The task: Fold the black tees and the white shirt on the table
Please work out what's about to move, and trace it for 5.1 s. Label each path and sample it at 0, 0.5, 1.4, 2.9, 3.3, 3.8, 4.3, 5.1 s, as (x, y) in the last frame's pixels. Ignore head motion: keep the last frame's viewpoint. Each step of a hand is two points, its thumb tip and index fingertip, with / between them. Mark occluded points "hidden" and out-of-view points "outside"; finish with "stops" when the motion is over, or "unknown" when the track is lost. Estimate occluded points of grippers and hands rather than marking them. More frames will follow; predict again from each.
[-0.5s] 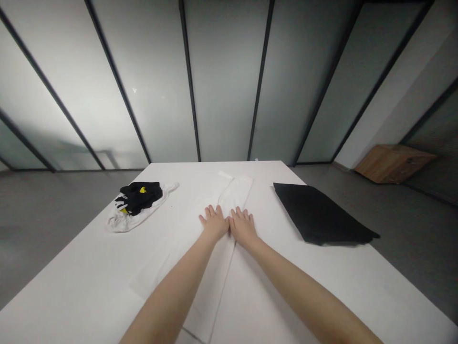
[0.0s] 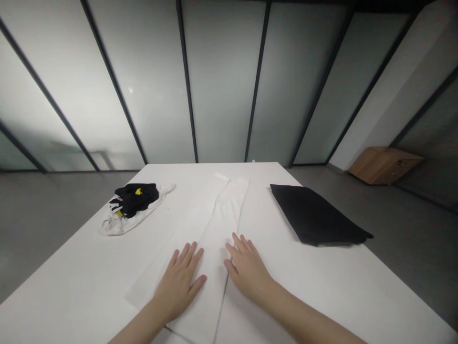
white shirt: (211, 244) (222, 246) (227, 241) (227, 219) (226, 203) (227, 211) (229, 226) (230, 230)
left hand: (202, 277)/(204, 252) (254, 305)/(243, 267) (225, 229)/(219, 217) (229, 252)/(227, 232) (227, 221)/(223, 208) (230, 238)/(225, 221) (245, 301)/(235, 252) (231, 289)/(229, 292)
right hand: (227, 260)/(226, 247) (222, 222)/(228, 212) (227, 223)/(230, 211) (229, 240)/(229, 224) (227, 214)/(227, 205) (231, 230)/(231, 218) (237, 263)/(233, 244) (246, 290)/(244, 288)

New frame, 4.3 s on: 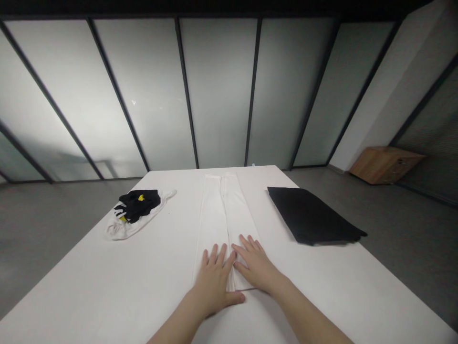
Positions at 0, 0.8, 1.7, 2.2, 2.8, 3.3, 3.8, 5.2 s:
white shirt: (228, 227) (229, 231) (229, 231) (228, 230) (228, 230) (229, 230) (229, 226) (228, 258)
left hand: (244, 299)/(235, 252) (230, 287)/(229, 290) (229, 276)/(227, 280) (225, 296)/(222, 290) (225, 276)/(227, 275) (225, 287)/(227, 288) (223, 277)/(224, 270) (197, 249)/(197, 244)
right hand: (236, 263)/(233, 245) (244, 288)/(243, 286) (239, 287)/(239, 287) (245, 288)/(241, 287) (240, 296)/(236, 278) (238, 287)/(242, 284) (246, 267)/(239, 269) (258, 252)/(251, 244)

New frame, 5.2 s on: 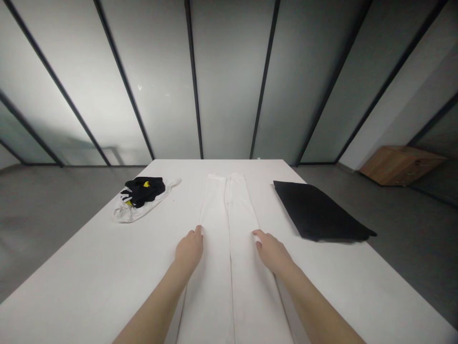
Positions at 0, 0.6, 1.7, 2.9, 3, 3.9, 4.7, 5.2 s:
white shirt: (230, 247) (232, 256) (231, 271) (232, 279) (232, 279) (231, 276) (231, 282) (231, 276)
left hand: (199, 237)/(199, 232) (206, 242)/(203, 249) (199, 276)/(199, 280) (199, 223)/(205, 228) (199, 222)/(207, 228) (201, 225)/(206, 225) (205, 227)/(204, 223) (204, 221)/(202, 222)
right hand: (260, 243)/(253, 235) (261, 242)/(263, 249) (272, 283)/(268, 284) (257, 228)/(259, 226) unknown

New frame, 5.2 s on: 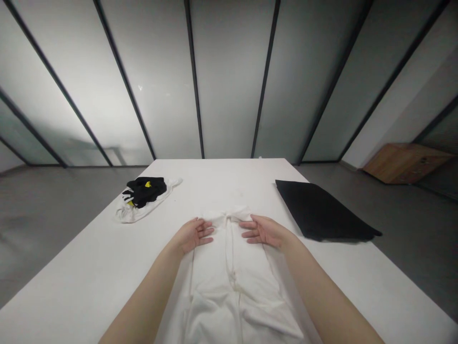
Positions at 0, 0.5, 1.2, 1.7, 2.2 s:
white shirt: (233, 275) (229, 242) (230, 243) (229, 247) (226, 207)
left hand: (205, 220)/(204, 221) (195, 169)/(201, 174) (209, 217)/(210, 218) (206, 241)/(207, 239) unknown

